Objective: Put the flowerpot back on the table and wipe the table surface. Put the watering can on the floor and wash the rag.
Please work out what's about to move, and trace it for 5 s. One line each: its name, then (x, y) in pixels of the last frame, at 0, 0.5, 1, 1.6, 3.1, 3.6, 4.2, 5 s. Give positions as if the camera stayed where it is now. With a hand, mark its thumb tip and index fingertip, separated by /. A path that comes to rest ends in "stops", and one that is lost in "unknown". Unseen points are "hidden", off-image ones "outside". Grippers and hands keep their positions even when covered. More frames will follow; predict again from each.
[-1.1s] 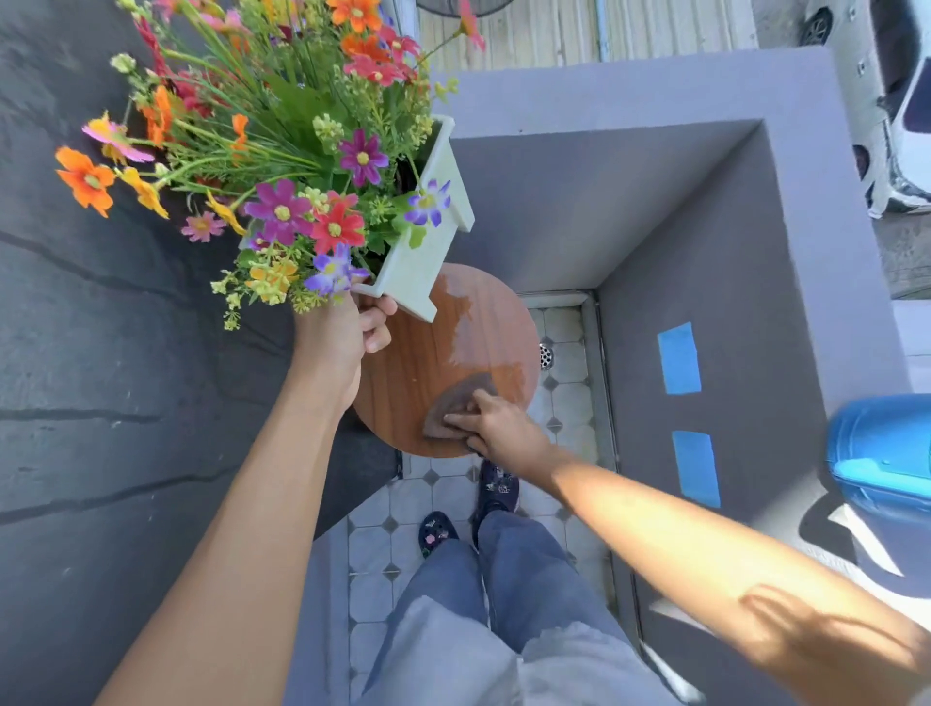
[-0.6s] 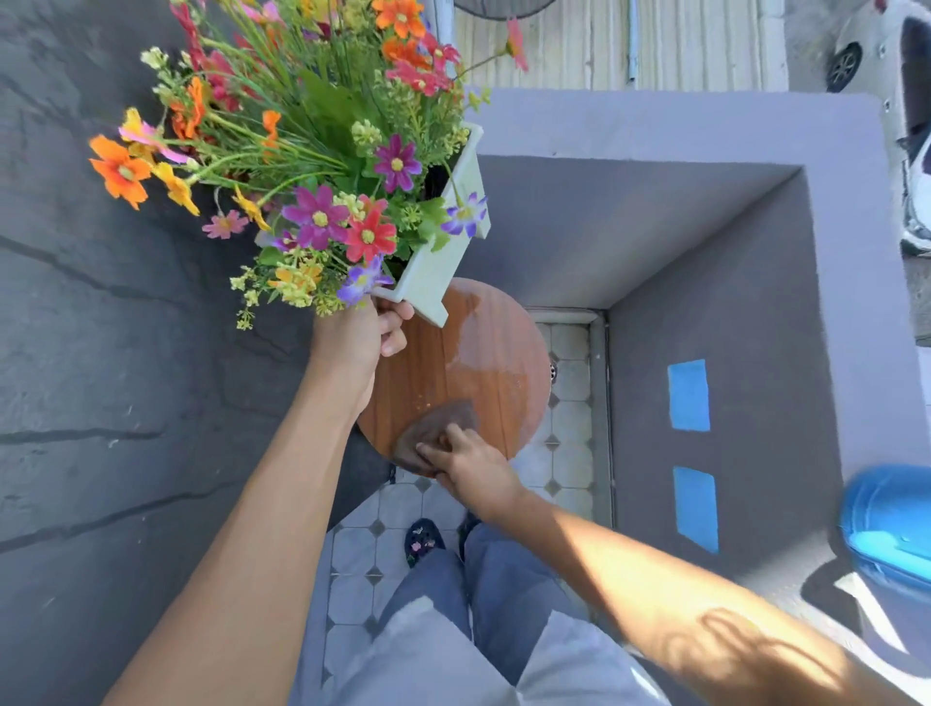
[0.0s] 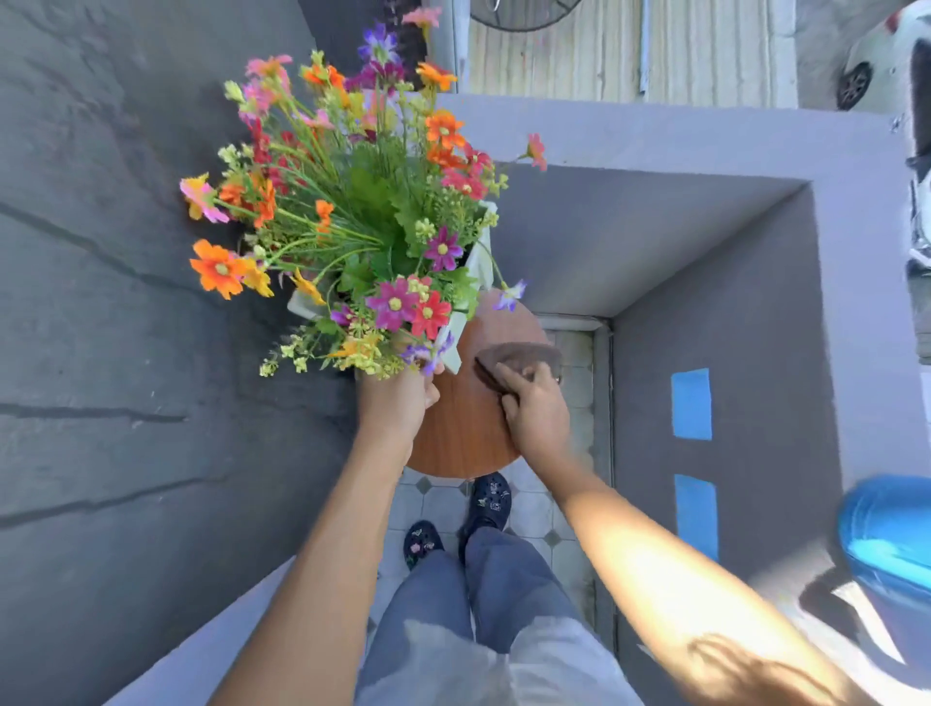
white flowerpot with colorful flowers: (381, 247) (423, 338) (440, 340) (431, 347) (431, 347) (431, 347) hidden hidden
brown rag: (515, 364) (544, 437) (565, 497) outside outside (678, 539) (592, 475) (562, 450)
blue watering can: (890, 539) (890, 539) (890, 539) (890, 539) (769, 491) (591, 439) (550, 435) (569, 429)
left hand: (416, 375)/(423, 366) (499, 462)/(507, 459) (514, 469)/(517, 446) (829, 677)/(814, 683) (910, 501)/(888, 552) (623, 445)/(605, 464) (561, 436)/(549, 446) (551, 415)/(562, 434)
right hand: (512, 402)/(499, 367) (540, 464)/(532, 434) (570, 500)/(558, 495) outside outside (683, 526)/(683, 515) (586, 479)/(596, 467) (578, 462)/(566, 442)

